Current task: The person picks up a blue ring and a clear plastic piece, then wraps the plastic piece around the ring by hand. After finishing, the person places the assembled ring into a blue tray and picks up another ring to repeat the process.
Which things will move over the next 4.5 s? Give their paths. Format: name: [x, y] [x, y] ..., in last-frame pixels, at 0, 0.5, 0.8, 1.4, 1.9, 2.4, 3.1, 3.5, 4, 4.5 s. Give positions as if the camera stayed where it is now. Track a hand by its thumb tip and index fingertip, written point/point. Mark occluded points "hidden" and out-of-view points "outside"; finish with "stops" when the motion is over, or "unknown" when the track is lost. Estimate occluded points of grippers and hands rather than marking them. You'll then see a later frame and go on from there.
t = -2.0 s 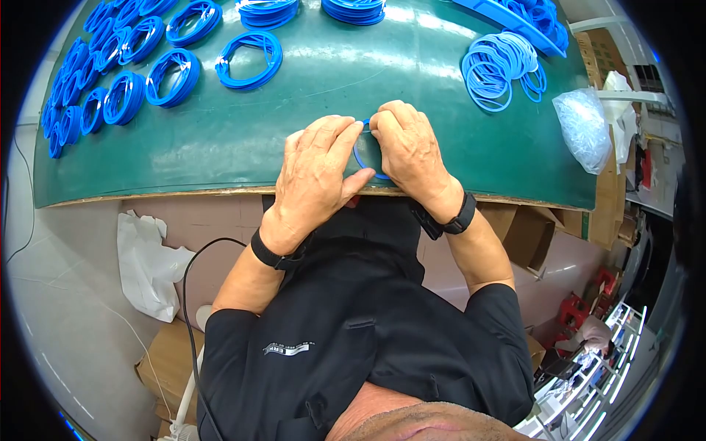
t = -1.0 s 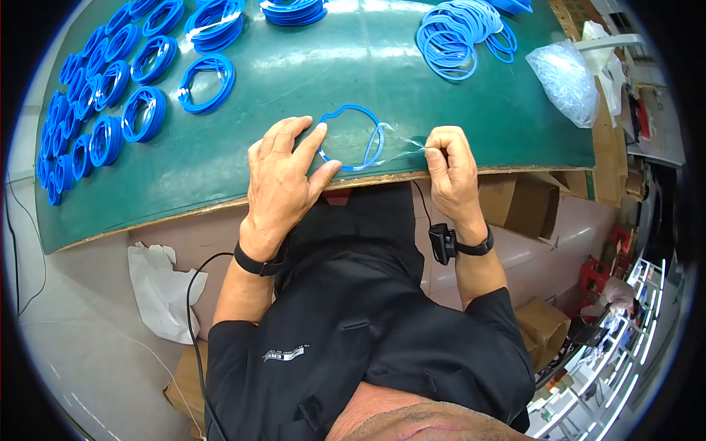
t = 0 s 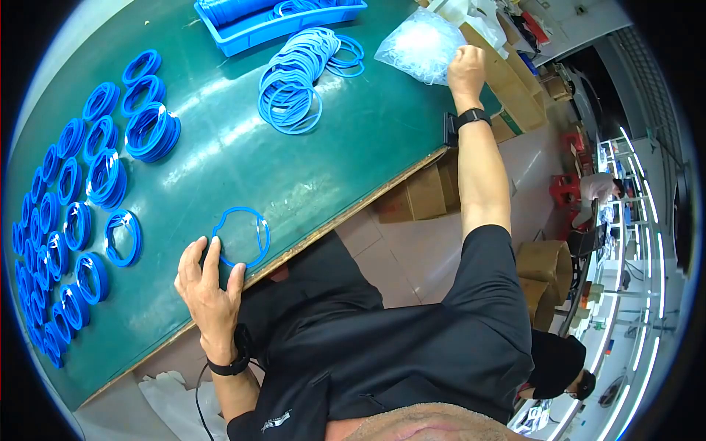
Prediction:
blue ring: [241, 238] [241, 237] [240, 236] [235, 255] [148, 262] [121, 240] stops
blue ring: hidden hidden hidden hidden hidden hidden hidden [290, 106] [285, 127] [243, 222]
right hand: [458, 51]/[458, 51] [446, 66]/[441, 60] [455, 70]/[450, 60] [311, 181]/[303, 173] [295, 194]/[290, 188] [294, 194]/[289, 188] [295, 194]/[290, 186] [315, 112]/[324, 93] [301, 119]/[302, 110] [257, 200]/[250, 187]

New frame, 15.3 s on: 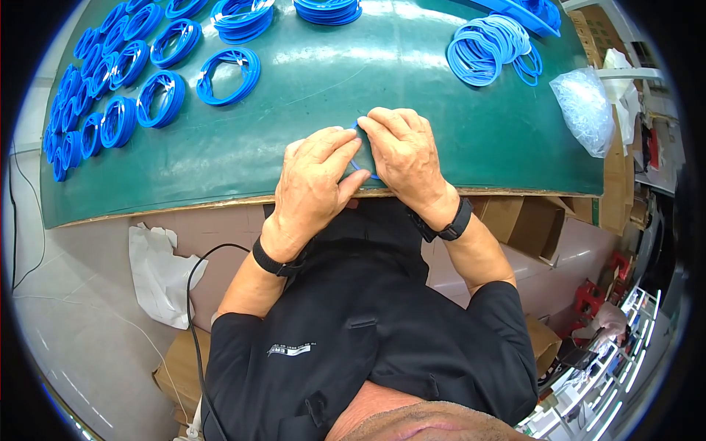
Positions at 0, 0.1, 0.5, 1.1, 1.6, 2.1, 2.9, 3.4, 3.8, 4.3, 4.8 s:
left hand: [359, 175]/[357, 143] [360, 175]/[357, 144] [360, 175]/[357, 144] [360, 175]/[357, 143] [361, 175]/[357, 143] [357, 175]/[354, 131] [358, 176]/[361, 123] stops
right hand: [375, 136]/[363, 121] [375, 136]/[363, 121] [374, 136]/[363, 120] [374, 138]/[362, 121] [375, 140]/[365, 122] [375, 173]/[384, 129] stops

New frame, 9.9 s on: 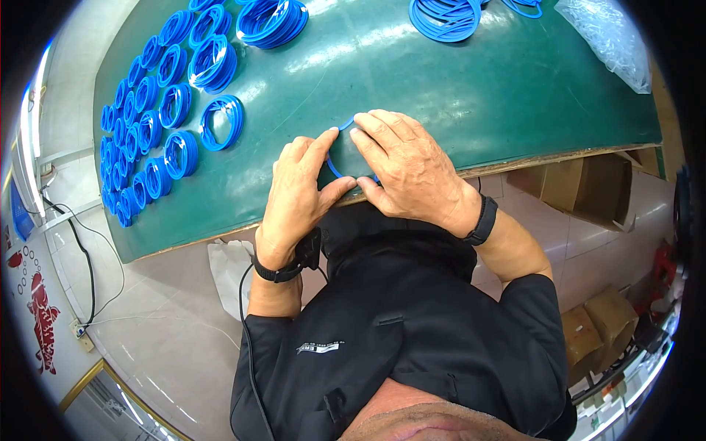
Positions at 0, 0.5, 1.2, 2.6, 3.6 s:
left hand: [349, 184]/[336, 133] [349, 184]/[335, 133] [349, 184]/[333, 134] [348, 183]/[330, 136] [354, 187]/[340, 177]

